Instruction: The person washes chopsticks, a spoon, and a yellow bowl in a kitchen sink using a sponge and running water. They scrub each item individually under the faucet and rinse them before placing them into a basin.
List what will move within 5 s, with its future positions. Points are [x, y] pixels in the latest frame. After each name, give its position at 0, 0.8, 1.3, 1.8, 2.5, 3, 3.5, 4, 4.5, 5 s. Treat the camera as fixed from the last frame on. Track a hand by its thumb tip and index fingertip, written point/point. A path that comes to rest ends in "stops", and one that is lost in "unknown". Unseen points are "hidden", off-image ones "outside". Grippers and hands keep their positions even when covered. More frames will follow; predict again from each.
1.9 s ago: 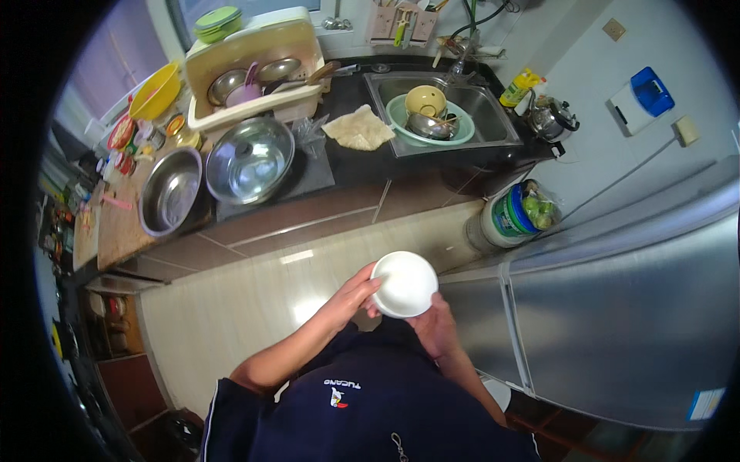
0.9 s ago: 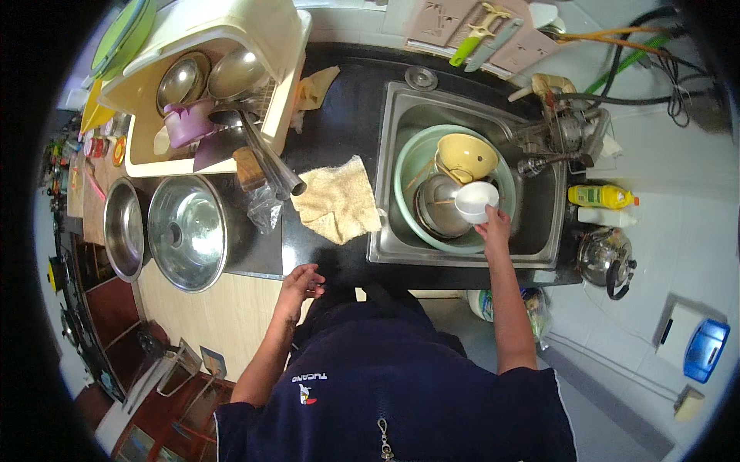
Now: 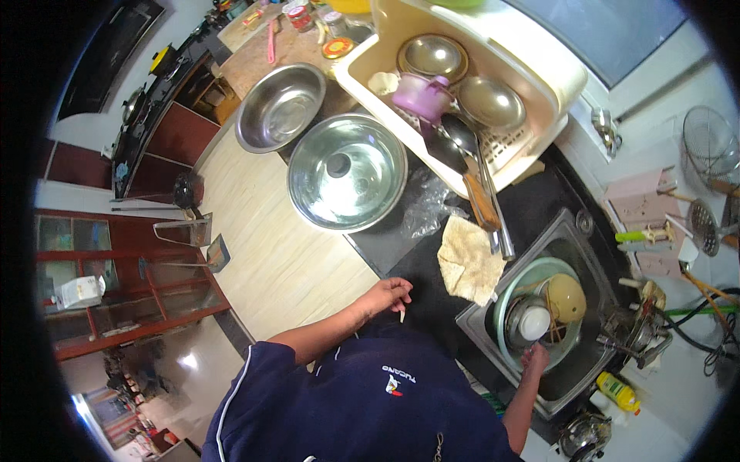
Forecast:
bunch of chopsticks: [555, 329] [555, 329] [555, 329] [555, 329] [554, 342] [542, 327] [540, 328] [538, 331] [555, 333] [556, 353]
left hand: [407, 288]/[410, 289] [393, 282]/[373, 283] [448, 307]/[437, 306] [517, 287]/[518, 280] [517, 290]/[513, 296] [517, 292]/[511, 295] [516, 301]/[506, 291] [519, 288]/[513, 288] [541, 280]/[538, 285] [552, 339]/[551, 342]
right hand: [537, 343]/[535, 346] [445, 303]/[445, 324] [498, 332]/[491, 347] [554, 343]/[566, 335] [541, 354]/[536, 358] [529, 337]/[530, 336] [528, 343]/[536, 342] [531, 345]/[536, 342] [540, 355]/[544, 349] [546, 376]/[541, 372]

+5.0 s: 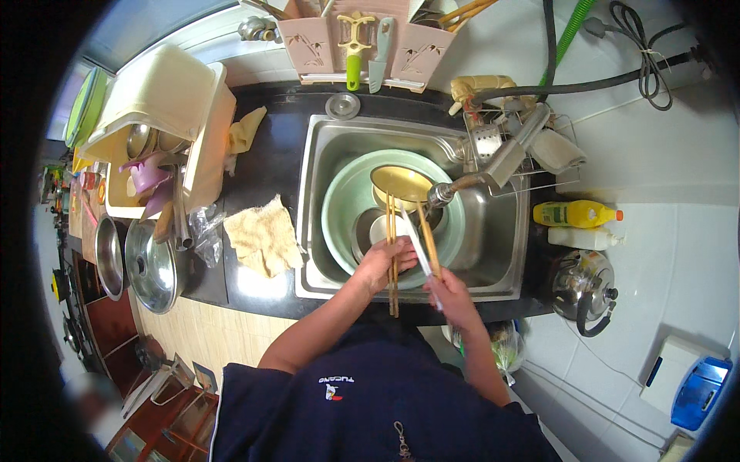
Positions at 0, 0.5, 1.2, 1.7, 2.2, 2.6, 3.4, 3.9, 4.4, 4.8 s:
bunch of chopsticks: [413, 249] [392, 239] [393, 228] [408, 253] [417, 253] [416, 239] [403, 208] [392, 218] [393, 222] [398, 233]
left hand: [401, 238]/[411, 239] [395, 222]/[400, 226] [398, 246]/[400, 241] [412, 258]/[416, 260] [423, 260]/[425, 253] [420, 252]/[421, 251] [390, 238]/[390, 239] [384, 243]/[378, 226] [380, 241]/[380, 251] [377, 260]/[381, 270]
right hand: [432, 278]/[427, 277] [400, 264]/[391, 272] [435, 242]/[423, 242] [484, 190]/[491, 177] [489, 178]/[490, 177] [441, 204]/[435, 196] [419, 177]/[403, 191] [399, 189]/[397, 196] [400, 194]/[391, 207] [423, 182]/[421, 178]

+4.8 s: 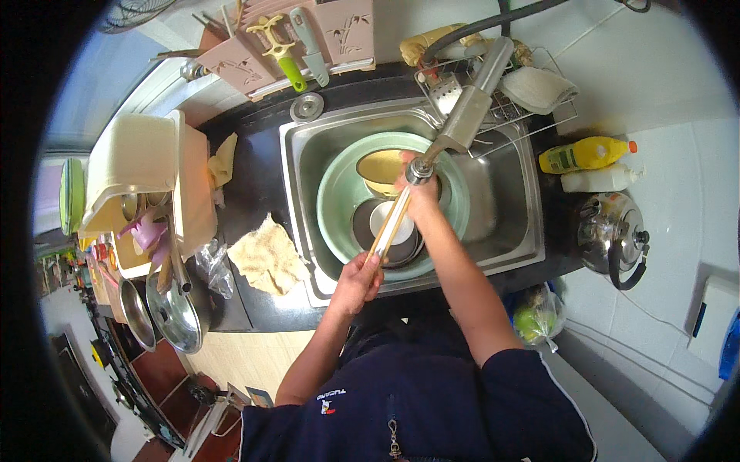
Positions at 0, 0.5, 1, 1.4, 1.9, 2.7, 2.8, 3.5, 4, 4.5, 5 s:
bunch of chopsticks: [392, 222] [398, 220] [406, 188] [420, 184] [434, 185] [413, 190] [405, 211] [410, 202] [421, 180] [410, 194] [382, 200]
left hand: [377, 256]/[384, 264] [375, 259]/[388, 265] [363, 213]/[377, 217] [384, 184]/[392, 199] [394, 178]/[401, 192] [391, 210]/[395, 238] [387, 217]/[396, 245] [385, 215]/[395, 226] [387, 197]/[398, 207] [363, 201]/[372, 211] [335, 207]/[339, 222]
right hand: [406, 161]/[404, 157] [435, 147]/[426, 153] [437, 142]/[429, 149] [454, 154]/[444, 152] [454, 163]/[449, 165] [407, 170]/[402, 191] [422, 158]/[417, 181] [444, 146]/[435, 161] [413, 168]/[406, 185] [441, 158]/[433, 166] [424, 167]/[409, 174]

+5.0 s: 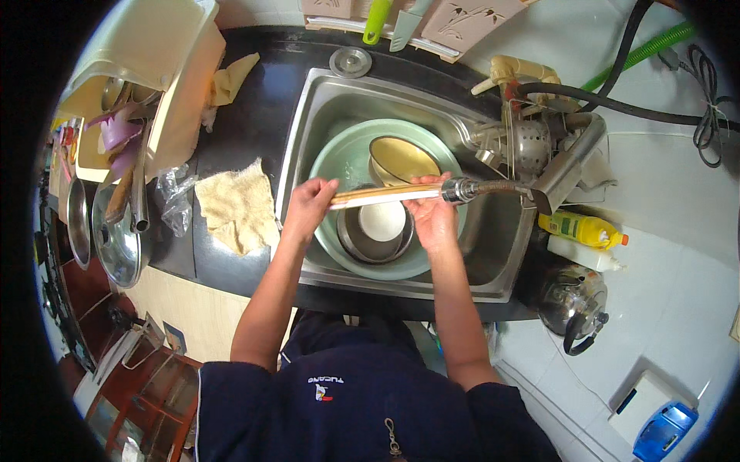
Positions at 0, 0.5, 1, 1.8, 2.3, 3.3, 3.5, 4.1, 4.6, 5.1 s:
bunch of chopsticks: [391, 194] [379, 213] [379, 193] [387, 191] [384, 195] [445, 193] [451, 193] [430, 195] [471, 206] [390, 206]
left hand: [337, 181]/[334, 198] [337, 219]/[345, 234] [315, 169]/[324, 184] [331, 175]/[335, 196] [325, 184]/[339, 194] [396, 165]/[401, 181] [410, 168]/[411, 187] [399, 178]/[409, 190] [437, 175]/[429, 191] [358, 224]/[366, 229]
right hand: [447, 180]/[429, 179] [432, 174]/[421, 166] [453, 178]/[427, 181] [458, 172]/[436, 169] [452, 171]/[436, 172] [497, 188]/[487, 180] [498, 183]/[486, 179] [491, 181]/[472, 187] [498, 191]/[489, 184] [427, 173]/[408, 183]

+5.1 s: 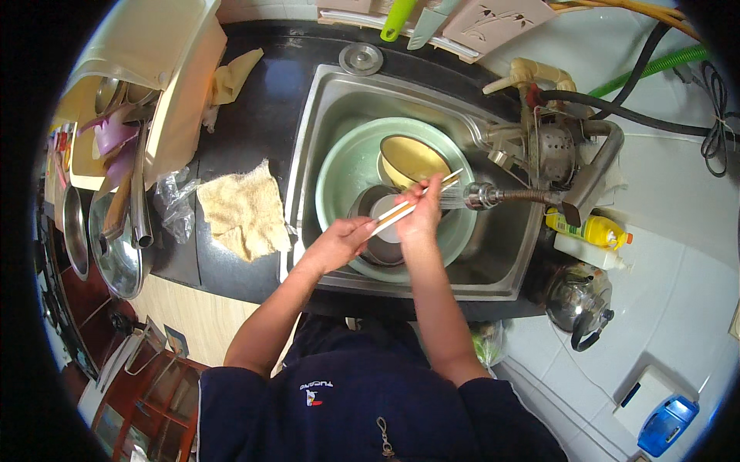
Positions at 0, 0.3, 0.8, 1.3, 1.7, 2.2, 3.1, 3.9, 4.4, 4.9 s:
bunch of chopsticks: [405, 208] [403, 208] [401, 221] [384, 199] [401, 209] [406, 210] [426, 201] [453, 198] [414, 194] [469, 197]
left hand: [373, 227]/[380, 231] [378, 221]/[376, 204] [374, 224]/[385, 235] [315, 177]/[328, 186] [339, 206]/[344, 219] [360, 213]/[361, 231] [384, 176]/[390, 193] [408, 171]/[406, 189] [381, 165]/[380, 183] [426, 163]/[438, 172]
right hand: [442, 174]/[423, 185] [470, 172]/[455, 175] [476, 171]/[462, 174] [453, 191]/[447, 172] [467, 175]/[457, 164] [476, 173]/[464, 164] [487, 181]/[472, 182] [493, 185]/[483, 175] [467, 178]/[447, 180] [546, 206]/[534, 189]

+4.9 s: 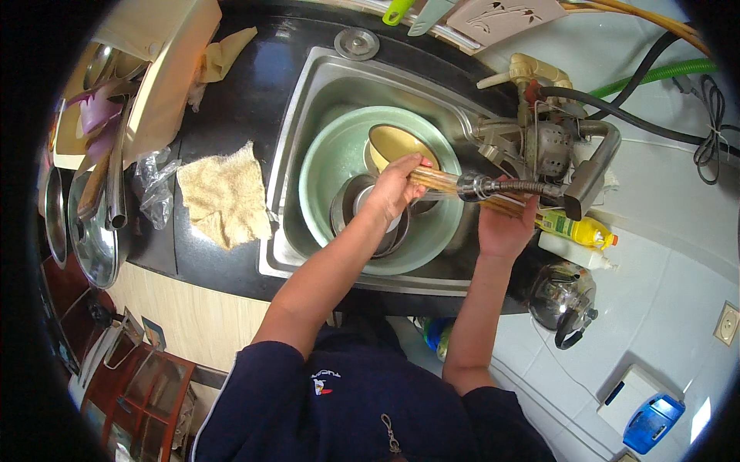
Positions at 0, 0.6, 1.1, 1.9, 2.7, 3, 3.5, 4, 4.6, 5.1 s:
bunch of chopsticks: [462, 188] [434, 190] [378, 190] [355, 198] hidden hidden hidden hidden hidden hidden
yellow enamel bowl: [404, 150] [404, 150] [404, 150] [404, 150] [404, 150] [404, 150] [404, 150] [421, 165] [439, 209] [437, 212]
round steel pan: [370, 216] [370, 216] [370, 216] [370, 216] [370, 216] [370, 216] [367, 213] [367, 214] [356, 198] [358, 201]
left hand: [417, 153]/[428, 163] [381, 164]/[375, 188] [318, 185]/[313, 207] [296, 165]/[305, 175] [328, 199]/[339, 209] [347, 205]/[345, 200] [338, 210]/[331, 183] [335, 200]/[337, 183] [353, 172]/[363, 153] [365, 230]/[358, 206]
right hand: [537, 202]/[525, 185] [479, 181]/[463, 176] [437, 167]/[416, 174] [402, 179]/[390, 181] unknown

